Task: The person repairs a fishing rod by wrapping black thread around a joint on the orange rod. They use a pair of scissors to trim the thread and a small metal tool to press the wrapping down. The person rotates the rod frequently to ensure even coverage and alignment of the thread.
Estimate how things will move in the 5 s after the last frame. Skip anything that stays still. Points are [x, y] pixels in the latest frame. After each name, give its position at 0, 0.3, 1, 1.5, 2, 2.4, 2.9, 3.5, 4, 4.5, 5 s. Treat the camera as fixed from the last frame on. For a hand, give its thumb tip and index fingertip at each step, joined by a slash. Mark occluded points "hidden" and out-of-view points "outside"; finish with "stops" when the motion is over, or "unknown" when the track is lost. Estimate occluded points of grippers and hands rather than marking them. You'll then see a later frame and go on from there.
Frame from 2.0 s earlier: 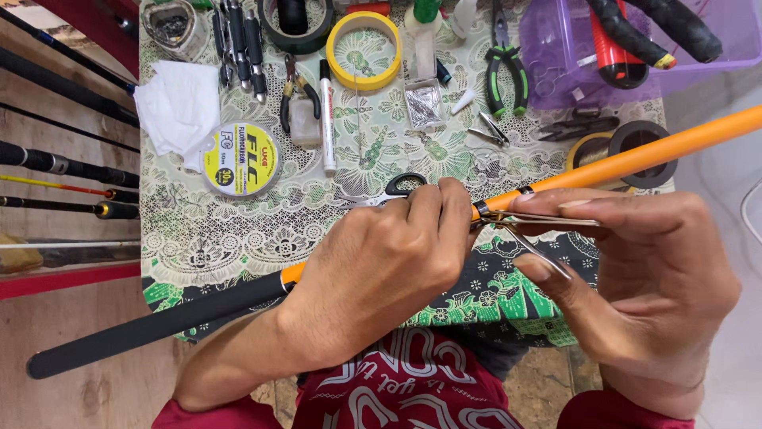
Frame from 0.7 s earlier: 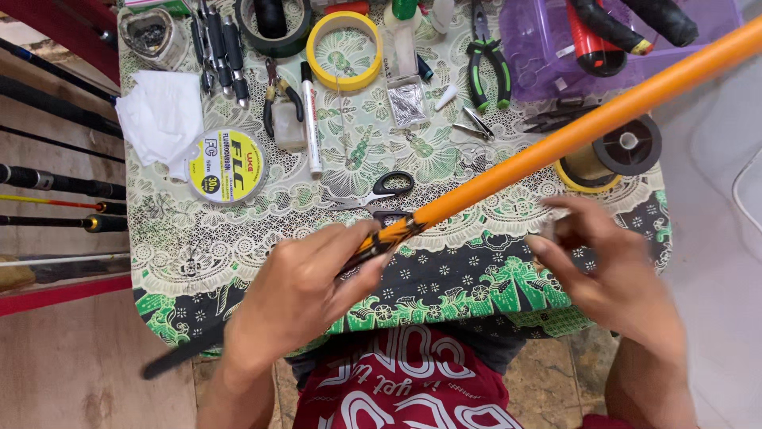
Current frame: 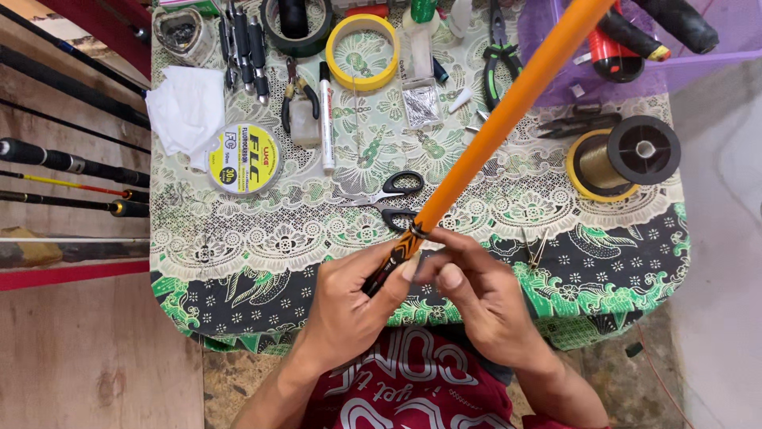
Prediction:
orange fishing rod: [420, 230] [429, 222] [445, 213] [427, 196] [428, 189] [426, 180] [426, 178] [430, 187] [421, 195] [422, 209] [422, 207]
left hand: [411, 271]/[422, 248] [421, 264]/[431, 248] [443, 274]/[418, 244] [421, 261]/[395, 242] [419, 251]/[402, 213] [413, 242]/[410, 212] [418, 246]/[392, 225] [414, 252]/[387, 231] [411, 255]/[396, 220] [408, 262]/[397, 221] [406, 261]/[382, 227]
right hand: [447, 276]/[428, 234] [467, 268]/[462, 271] [488, 268]/[486, 274] [488, 249]/[487, 252] [489, 245]/[487, 250] [491, 244]/[487, 250] [490, 245]/[487, 248] [481, 248]/[477, 253] [482, 266]/[479, 271] [479, 257]/[475, 261] [476, 260]/[473, 265]

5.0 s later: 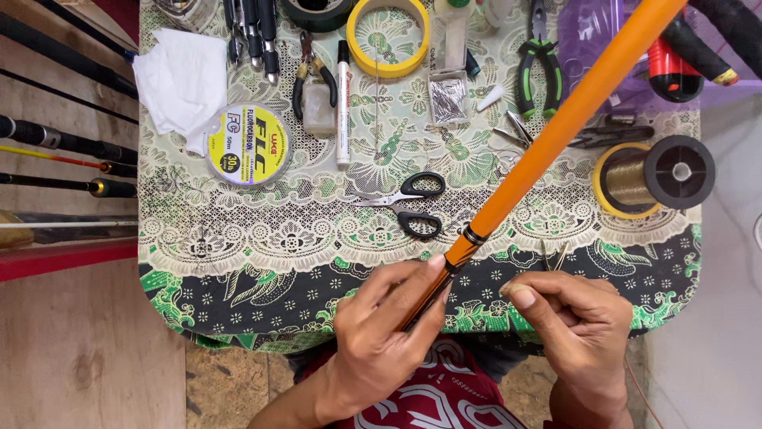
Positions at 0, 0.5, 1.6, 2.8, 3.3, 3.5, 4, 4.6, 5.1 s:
orange fishing rod: [473, 236] [463, 247] [146, 239] [155, 258] [168, 257] [167, 254] [179, 248] [157, 267] [142, 268]
left hand: [446, 289]/[431, 259] [433, 296]/[428, 270] [212, 292]/[178, 292] [216, 287]/[183, 295] [221, 283]/[205, 286] [218, 290]/[170, 276] [229, 292]/[174, 285] [215, 309]/[151, 303] [196, 300]/[211, 323]
right hand: [514, 288]/[510, 292] [511, 297]/[505, 303] [714, 378]/[710, 376] [631, 230]/[607, 184] [615, 213]/[605, 208] [597, 224]/[601, 223] [488, 295]/[489, 291] [363, 346]/[372, 342] [390, 325]/[377, 327]

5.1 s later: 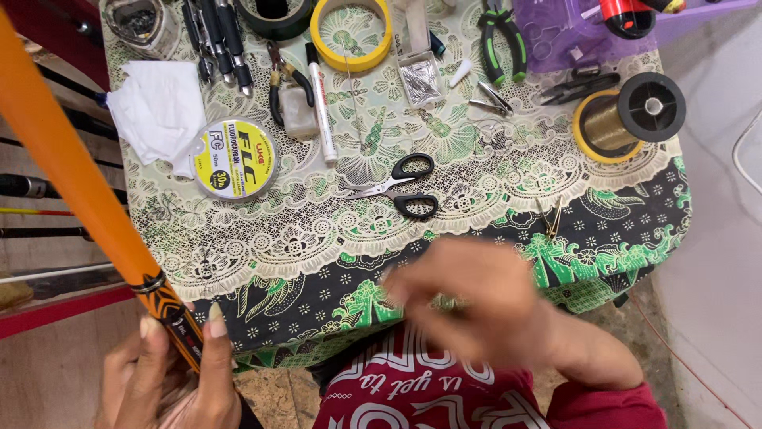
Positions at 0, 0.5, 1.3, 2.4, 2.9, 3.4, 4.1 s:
orange fishing rod: [149, 284] [174, 266] [184, 261] [206, 254] [282, 216] [321, 195] [355, 187]
left hand: [208, 310]/[228, 326] [239, 311]/[176, 295] [242, 307]/[186, 296] [255, 302]/[200, 292] [305, 267]/[263, 253] [337, 250]/[304, 231] [383, 251]/[337, 223]
right hand: [405, 285]/[393, 290] [516, 144]/[517, 141] [368, 255]/[373, 253] [342, 288]/[340, 277] [444, 225]/[419, 141] [459, 223]/[457, 169] [438, 293]/[427, 286]

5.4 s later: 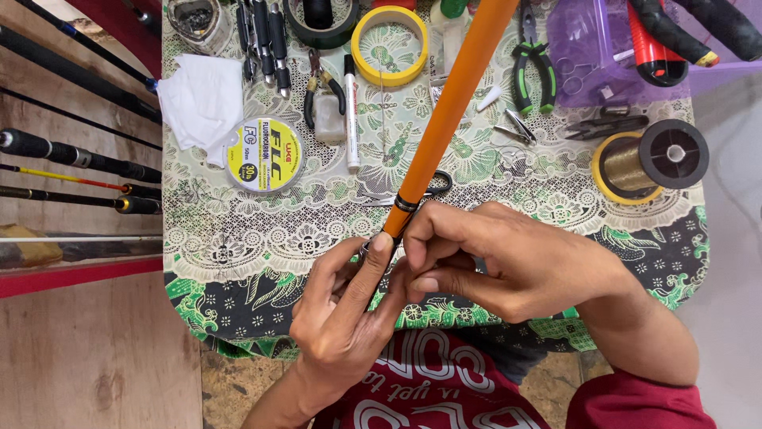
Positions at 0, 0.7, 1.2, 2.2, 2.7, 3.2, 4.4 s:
orange fishing rod: [406, 204] [372, 196] [356, 199] [361, 200] [397, 205] [431, 207] [448, 204]
left hand: [406, 261]/[382, 238] [373, 253]/[349, 232] [359, 255]/[335, 234] [355, 252]/[334, 235] [383, 259]/[364, 239] [452, 298]/[397, 237] [410, 259]/[416, 234]
right hand: [421, 284]/[425, 269] [472, 266]/[455, 245] [424, 269]/[423, 260] [464, 235]/[466, 238] [445, 198]/[444, 196] [416, 258]/[417, 274] [454, 228]/[472, 220]

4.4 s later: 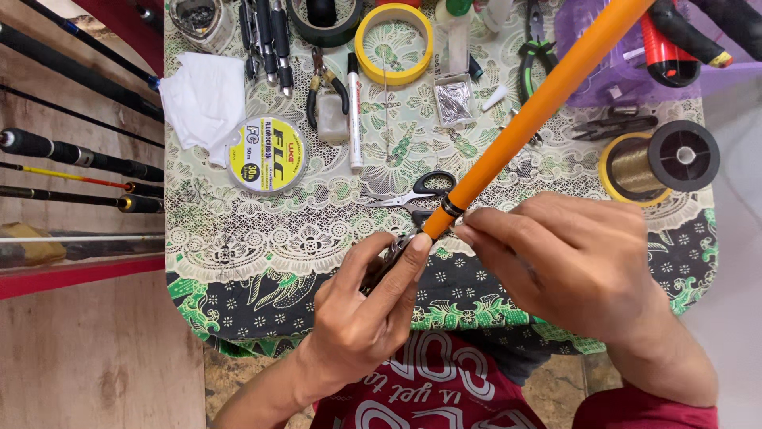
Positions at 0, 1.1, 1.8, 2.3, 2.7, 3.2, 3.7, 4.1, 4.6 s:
orange fishing rod: [451, 207] [478, 211] [483, 211] [473, 206] [456, 199] stops
left hand: [412, 263]/[419, 239] [431, 267]/[448, 241] [434, 269]/[447, 243] [436, 260]/[441, 231] [423, 266]/[428, 227] [434, 246]/[427, 218] [433, 264]/[422, 219] [423, 255]/[428, 215] [445, 278]/[420, 252]
right hand: [458, 233]/[477, 225] [463, 205]/[486, 227] [459, 185]/[484, 161] [493, 272]/[491, 261] [483, 268]/[448, 253] [500, 265]/[490, 268] [521, 257]/[509, 263] [515, 260]/[503, 265] [509, 259]/[499, 262]

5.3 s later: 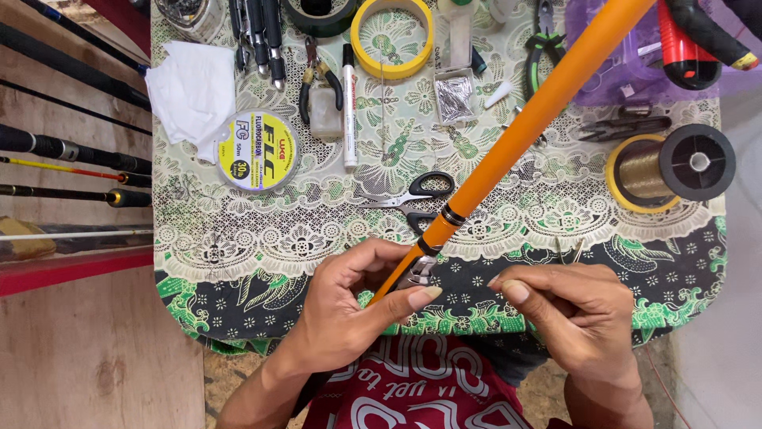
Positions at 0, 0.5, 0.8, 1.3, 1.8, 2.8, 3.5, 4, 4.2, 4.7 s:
orange fishing rod: [452, 216] [459, 214] [464, 220] [457, 218] [455, 217] [458, 215] [455, 217] [463, 223] stops
left hand: [427, 296]/[420, 261] [438, 288]/[411, 255] [433, 288]/[416, 262] [438, 285]/[417, 240] [428, 283]/[414, 256] [437, 296]/[421, 269] [436, 296]/[421, 266] [441, 308]/[425, 259] [429, 294]/[426, 270] [439, 290]/[413, 250]
right hand: [506, 282]/[498, 286] [502, 280]/[493, 283] [505, 281]/[495, 286] [512, 280]/[502, 285] [523, 282]/[514, 284] [510, 286]/[502, 285] [517, 294]/[512, 291] [514, 291]/[507, 289] [513, 291]/[504, 288] [516, 291]/[512, 289]

